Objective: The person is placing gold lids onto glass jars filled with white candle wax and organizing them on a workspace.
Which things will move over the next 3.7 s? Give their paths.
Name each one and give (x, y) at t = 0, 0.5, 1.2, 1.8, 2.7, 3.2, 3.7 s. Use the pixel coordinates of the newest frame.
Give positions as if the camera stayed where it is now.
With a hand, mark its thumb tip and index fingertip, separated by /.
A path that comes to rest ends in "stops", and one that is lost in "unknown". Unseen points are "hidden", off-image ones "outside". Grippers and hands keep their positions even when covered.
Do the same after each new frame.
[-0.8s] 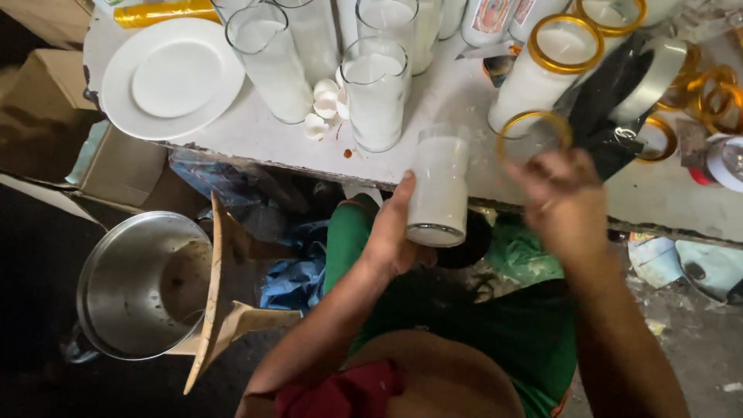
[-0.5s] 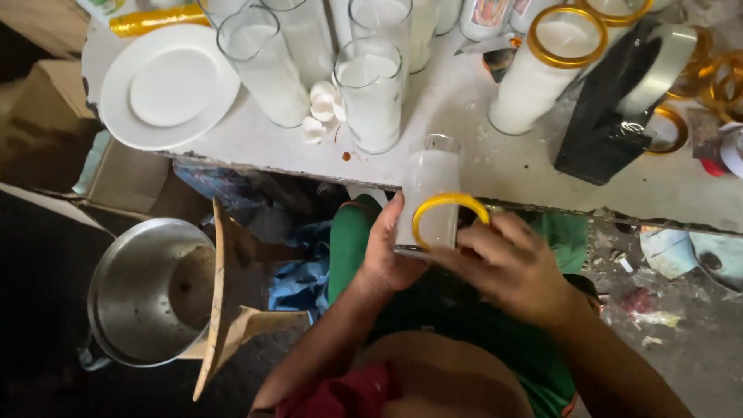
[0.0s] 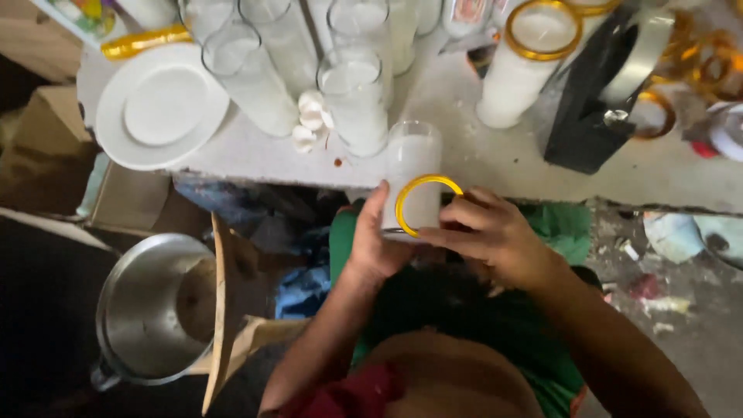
glass jar of white candle wax: (412, 178) (419, 198) (421, 202) (426, 195) (415, 185) (420, 186) (414, 194)
gold ring lid: (431, 207) (483, 148) (490, 131) (507, 112) (499, 111) (491, 128) (466, 160)
left hand: (384, 175)/(426, 187) (395, 178)/(435, 191) (396, 186)/(433, 197) (394, 185)/(427, 196) stops
right hand: (445, 247)/(425, 239) (487, 191)/(464, 179) (484, 173)/(467, 164) (500, 159)/(477, 147) (490, 171)/(472, 154) (487, 170)/(466, 164) (476, 204)/(450, 188)

